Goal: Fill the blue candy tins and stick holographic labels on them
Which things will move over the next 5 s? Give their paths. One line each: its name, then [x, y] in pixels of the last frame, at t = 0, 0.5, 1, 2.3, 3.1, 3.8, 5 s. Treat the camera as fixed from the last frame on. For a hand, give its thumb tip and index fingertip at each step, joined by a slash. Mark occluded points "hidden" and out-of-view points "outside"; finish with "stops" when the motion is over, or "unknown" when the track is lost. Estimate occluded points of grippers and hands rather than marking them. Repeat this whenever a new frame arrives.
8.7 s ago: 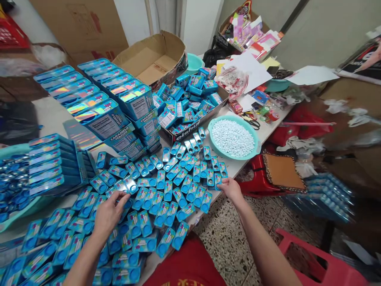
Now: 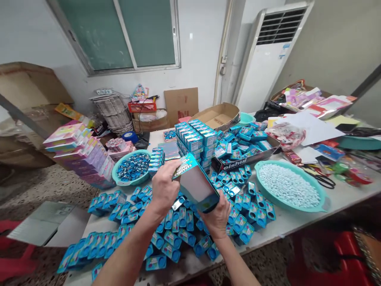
stack of nested blue display boxes: [198, 183] [228, 175] [231, 184] [227, 185] [232, 179] [245, 178] [228, 179]
blue display box with white inside: hidden [168, 167] [176, 191] [141, 210] stops
blue display box with white inside: hidden hidden hidden [187, 201] [181, 200] [165, 202] [165, 202]
left hand: [179, 171]/[185, 162] [150, 158]/[150, 153] [161, 182]/[165, 179] [142, 192]/[138, 188] [197, 202]/[196, 190] [226, 201]/[218, 188] [190, 203]/[185, 190]
right hand: [198, 203]/[220, 191] [214, 193]/[244, 194] [214, 202]/[245, 202] [188, 195]/[189, 195] [217, 192]/[250, 191] [227, 192]/[251, 189] [197, 218]/[205, 202]

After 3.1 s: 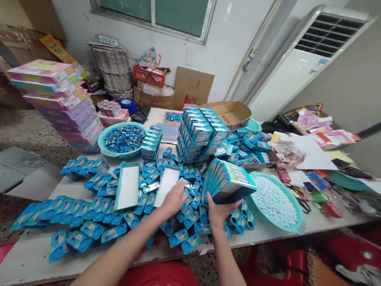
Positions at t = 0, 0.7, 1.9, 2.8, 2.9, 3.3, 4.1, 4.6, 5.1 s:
stack of nested blue display boxes: [227, 181] [241, 185] [221, 181] stops
blue display box with white inside: [167, 187] [150, 186] stops
blue display box with white inside: hidden hidden [179, 195] [172, 182] [171, 183] [174, 181] [183, 203] [173, 187] [171, 188]
blue display box with white inside: hidden hidden [187, 198] [172, 205] [172, 206] [174, 205] [194, 202] [203, 203] [196, 214]
blue display box with white inside: hidden hidden [201, 198] [224, 207] [244, 212] [253, 204] [239, 205] stops
left hand: [184, 194]/[186, 181] [213, 201]/[208, 185] [179, 195]/[176, 179] [167, 178]/[173, 177] [167, 179]/[172, 177] [169, 180]/[174, 178] [186, 213]/[188, 192] [168, 183]/[166, 174] [155, 195]/[161, 189]
right hand: [209, 190]/[243, 199] [220, 194]/[245, 197] [182, 212]/[193, 197] [211, 212]/[223, 204] [226, 215]/[241, 213] [239, 206]/[267, 215] [191, 197]/[204, 190] [198, 190]/[218, 182] [187, 196]/[204, 186]

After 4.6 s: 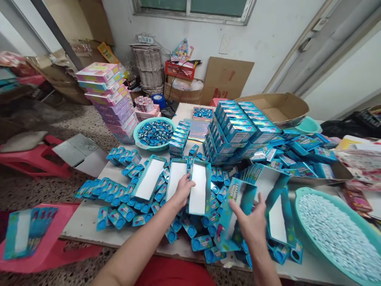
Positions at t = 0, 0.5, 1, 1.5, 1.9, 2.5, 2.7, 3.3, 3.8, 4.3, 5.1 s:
blue display box with white inside: [236, 214] [225, 224] [221, 218] stops
bunch of blue candy tins: hidden hidden hidden [112, 219] [112, 219] [120, 222] [121, 221] [117, 231] [115, 227] [117, 230] [116, 233]
left hand: [196, 183]/[194, 173] [182, 193]/[188, 187] [124, 210]/[132, 202] [88, 201]/[90, 181] [80, 210]/[87, 197] [103, 231]/[109, 226] [107, 232]/[120, 217] [108, 241]/[125, 225] [104, 241]/[121, 220] [107, 245]/[123, 221] [101, 248]/[124, 225]
right hand: [232, 199]/[258, 193] [217, 201]/[236, 194] [194, 211]/[203, 198] [130, 209]/[134, 198] [110, 225]/[110, 215] [123, 227]/[133, 212] [124, 227]/[133, 211] [120, 235]/[127, 220] [106, 245]/[123, 217] [113, 238]/[133, 211] [118, 239]/[130, 214]

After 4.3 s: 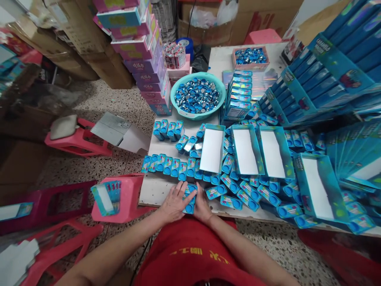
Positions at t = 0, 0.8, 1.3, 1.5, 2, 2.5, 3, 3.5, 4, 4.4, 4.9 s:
blue display box with white inside: [212, 149] [212, 149] [212, 149] [212, 141] [217, 150] stops
bunch of blue candy tins: [189, 199] [189, 200] [185, 188] [215, 147] [223, 130] stops
bunch of blue candy tins: [153, 164] [153, 164] [153, 164] [153, 163] [153, 163] [152, 162] [159, 166] [160, 186] [155, 188] [165, 193] [169, 194]
left hand: [185, 210]/[194, 191] [182, 213]/[198, 195] [181, 198]/[190, 172] [209, 159]/[215, 126] [219, 144]/[235, 122] [150, 167]/[147, 146] [157, 174]/[163, 154] [158, 194]/[153, 172] [145, 201]/[148, 181] [153, 206]/[163, 190] [164, 203]/[169, 182]
right hand: [187, 204]/[198, 181] [189, 204]/[194, 184] [219, 176]/[223, 166] [220, 164]/[221, 158] [228, 164]/[226, 159] [225, 201]/[225, 190] [197, 199]/[193, 193] [168, 201]/[163, 185] [165, 191]/[160, 178] [173, 190]/[168, 181] [172, 201]/[175, 181]

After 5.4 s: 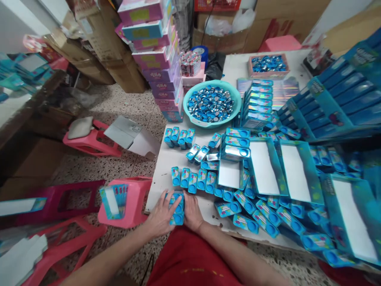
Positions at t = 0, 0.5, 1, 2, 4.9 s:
blue display box with white inside: [232, 164] [232, 164] [233, 156] [234, 161] [256, 165]
blue display box with white inside: [264, 168] [264, 168] [264, 168] [264, 168] [217, 187]
bunch of blue candy tins: [176, 209] [175, 211] [256, 165] [264, 179] [257, 172]
left hand: [173, 216]/[181, 196] [170, 218]/[179, 196] [235, 180]/[249, 149] [246, 184]/[263, 157] [168, 145]/[174, 135]
right hand: [180, 210]/[182, 190] [217, 221]/[210, 212] [245, 184]/[242, 172] [246, 184]/[244, 171] [227, 223]/[223, 224]

